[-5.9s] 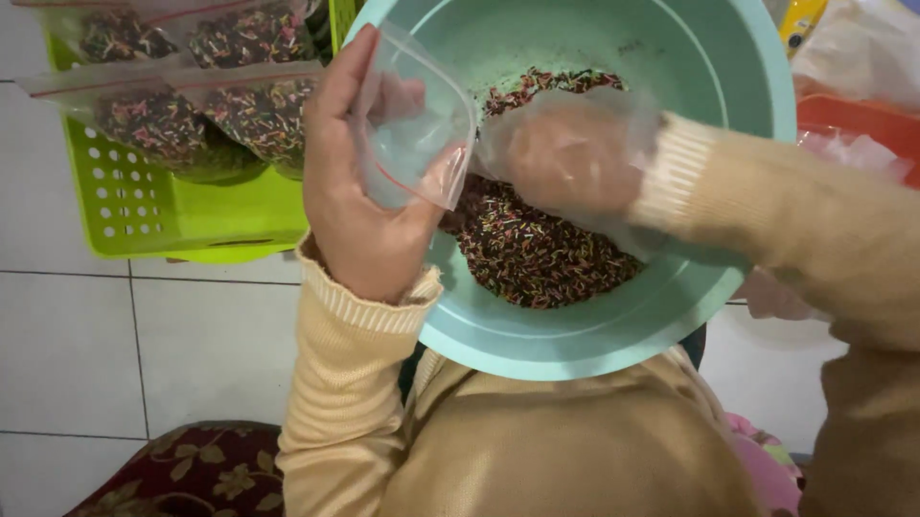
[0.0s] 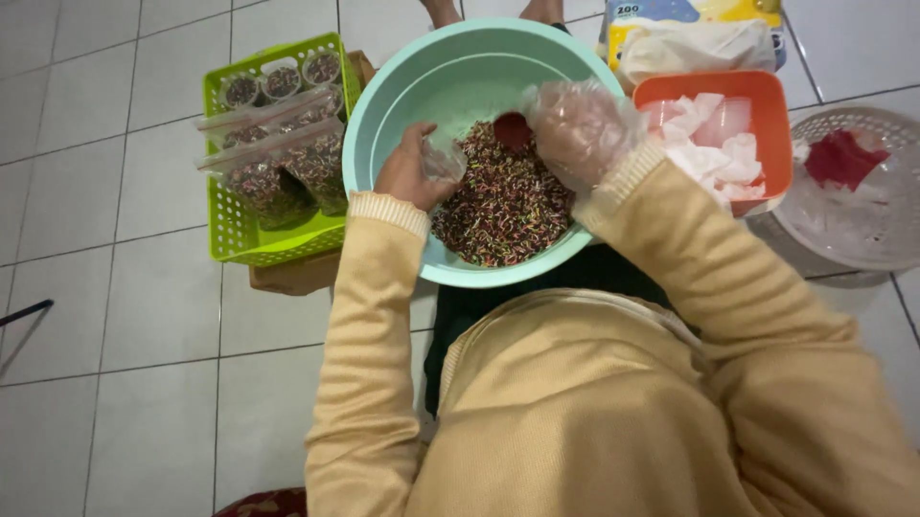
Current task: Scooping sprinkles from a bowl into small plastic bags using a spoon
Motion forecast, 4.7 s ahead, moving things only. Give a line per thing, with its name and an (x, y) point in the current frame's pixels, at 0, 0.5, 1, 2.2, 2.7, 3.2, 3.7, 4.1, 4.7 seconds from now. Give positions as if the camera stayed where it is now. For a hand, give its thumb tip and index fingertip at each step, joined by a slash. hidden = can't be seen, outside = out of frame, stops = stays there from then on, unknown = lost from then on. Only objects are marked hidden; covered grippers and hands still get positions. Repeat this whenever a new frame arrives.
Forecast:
dark red plastic spoon: (513, 131) (506, 131) (518, 94) (475, 121) (513, 160) (448, 151) (497, 163) (496, 141) (508, 164)
right hand: (567, 87)/(547, 94) (528, 145)/(525, 154) (560, 91)/(542, 65) (514, 119)/(503, 121) (529, 145)/(519, 149) (476, 149)/(466, 142) (508, 165)/(492, 154) (530, 128)/(511, 138) (531, 141)/(521, 145)

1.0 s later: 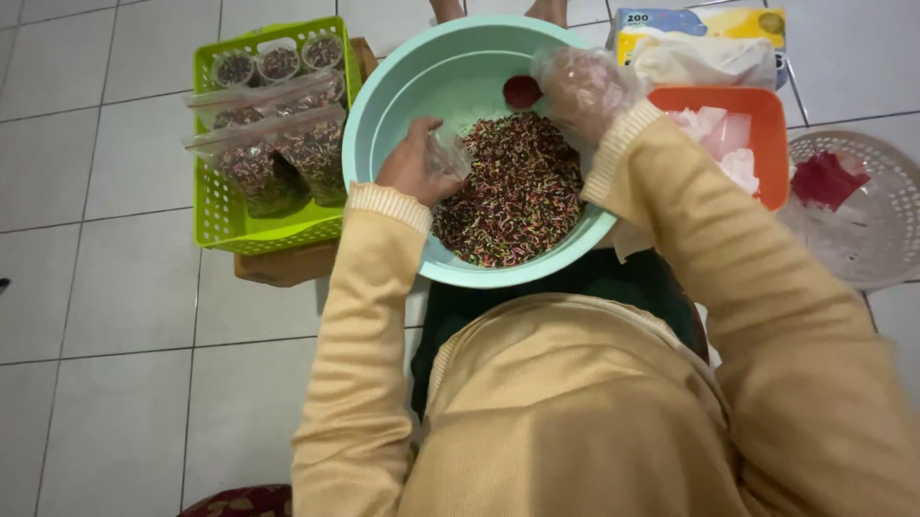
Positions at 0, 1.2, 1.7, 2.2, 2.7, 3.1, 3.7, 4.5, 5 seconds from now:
dark red plastic spoon: (523, 92) (483, 116) (516, 159) (455, 144) (501, 161) (500, 138) (510, 163) (480, 137) (506, 148)
right hand: (566, 92)/(549, 64) (524, 117)/(511, 118) (533, 145)/(522, 148) (485, 145)/(475, 137) (512, 163)/(496, 151) (537, 127)/(516, 136) (536, 140)/(525, 144) (505, 114)/(493, 120) (542, 141)/(520, 144)

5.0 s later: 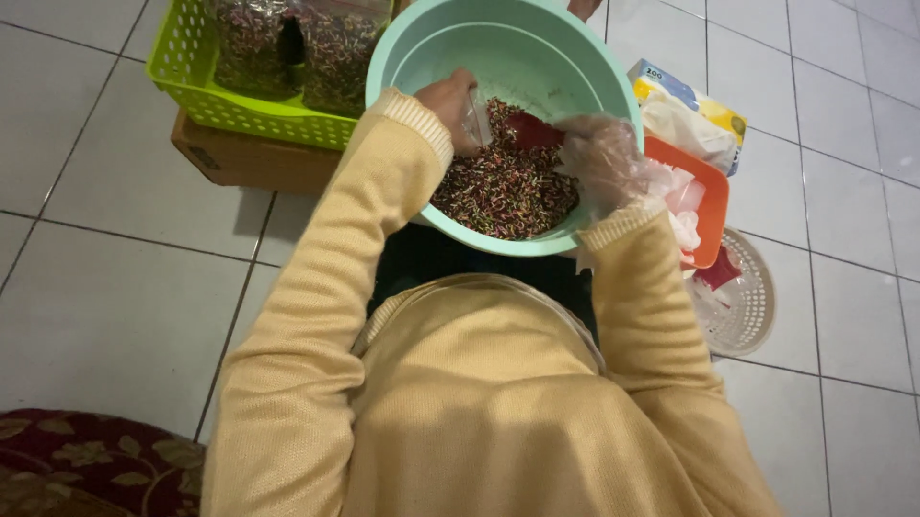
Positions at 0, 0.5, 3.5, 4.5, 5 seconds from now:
dark red plastic spoon: (535, 132) (528, 94) (537, 121) (541, 103) (583, 119)
right hand: (571, 139)/(548, 133) (556, 85)/(537, 80) (627, 97)/(592, 82) (556, 110)/(534, 121) (629, 129)/(639, 113)

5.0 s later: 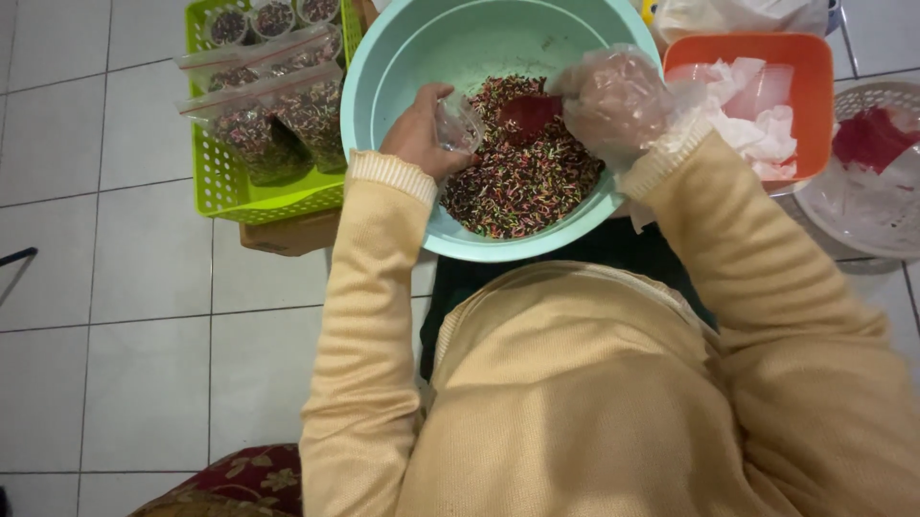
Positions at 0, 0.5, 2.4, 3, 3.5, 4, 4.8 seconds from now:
dark red plastic spoon: (530, 112) (509, 92) (537, 117) (479, 93) (540, 130) (478, 102) (533, 146)
right hand: (593, 96)/(587, 81) (597, 93)/(581, 102) (572, 96)/(554, 114) (623, 63)/(598, 93) (597, 109)/(568, 125) (557, 35)/(591, 37) (617, 90)/(617, 122)

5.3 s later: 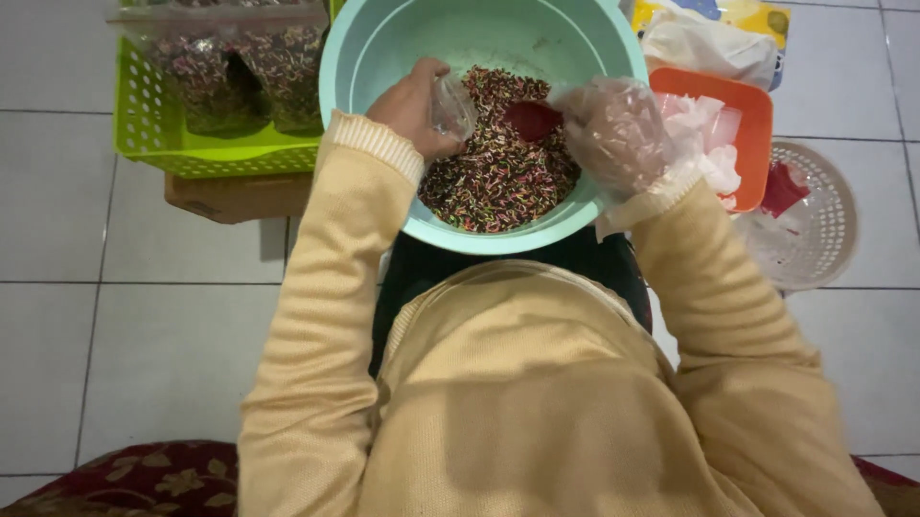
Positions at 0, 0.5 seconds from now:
dark red plastic spoon: (533, 119) (513, 71)
right hand: (594, 105)/(584, 117) (586, 70)/(613, 75)

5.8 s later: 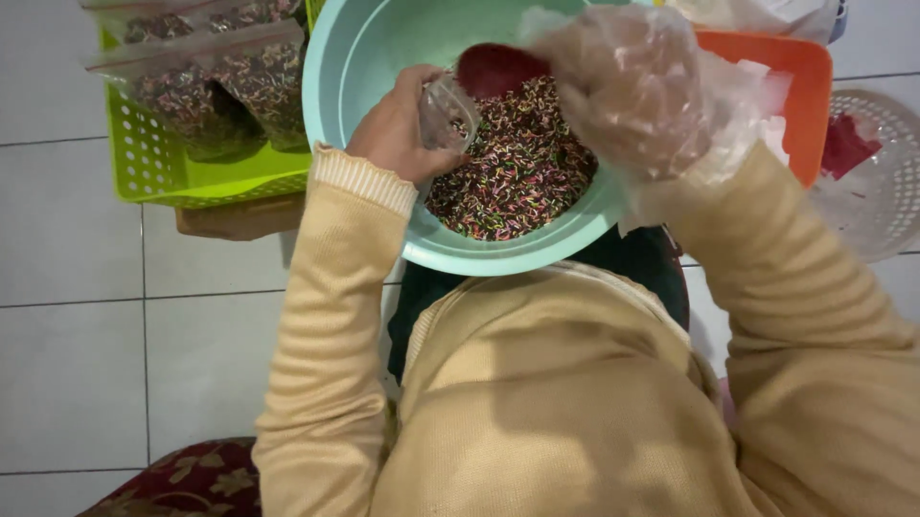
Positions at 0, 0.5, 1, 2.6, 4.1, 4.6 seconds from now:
dark red plastic spoon: (499, 69) (521, 104) (468, 92) (493, 60) (510, 112) (511, 82)
right hand: (585, 45)/(532, 49) (559, 77)/(547, 94) (524, 75)/(513, 77) (611, 21)/(565, 41) (645, 100)/(559, 80) (587, 39)/(558, 58)

